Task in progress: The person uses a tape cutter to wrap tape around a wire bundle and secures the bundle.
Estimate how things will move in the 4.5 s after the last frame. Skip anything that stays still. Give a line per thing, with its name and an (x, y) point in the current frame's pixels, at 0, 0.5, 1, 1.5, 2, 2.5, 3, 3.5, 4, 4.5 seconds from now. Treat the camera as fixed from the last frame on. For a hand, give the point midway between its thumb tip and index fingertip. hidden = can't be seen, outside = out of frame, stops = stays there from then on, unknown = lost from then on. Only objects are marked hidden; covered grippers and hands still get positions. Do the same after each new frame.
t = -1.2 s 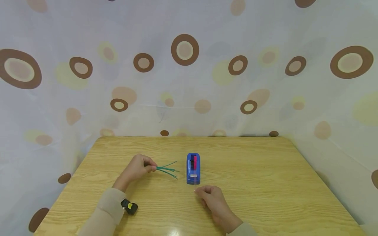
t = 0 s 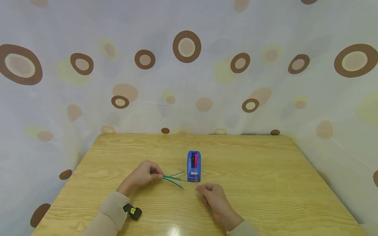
green wire bundle: (165, 177) (167, 178) (169, 179) (173, 181) (176, 180) (177, 180) (178, 181) (181, 181) (184, 181) (186, 180)
left hand: (168, 175) (171, 176) (173, 177) (176, 178) (179, 178) (180, 178) (181, 179) (184, 178) (187, 178) (188, 178)

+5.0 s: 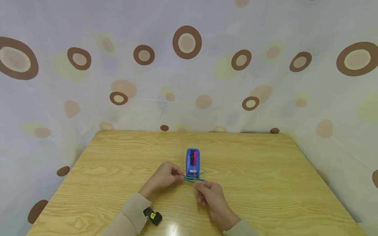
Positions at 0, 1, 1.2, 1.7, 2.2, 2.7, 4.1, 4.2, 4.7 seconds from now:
green wire bundle: (186, 178) (189, 178) (189, 177) (192, 178) (193, 180) stops
left hand: (188, 176) (191, 176) (191, 176) (194, 177) (195, 178) stops

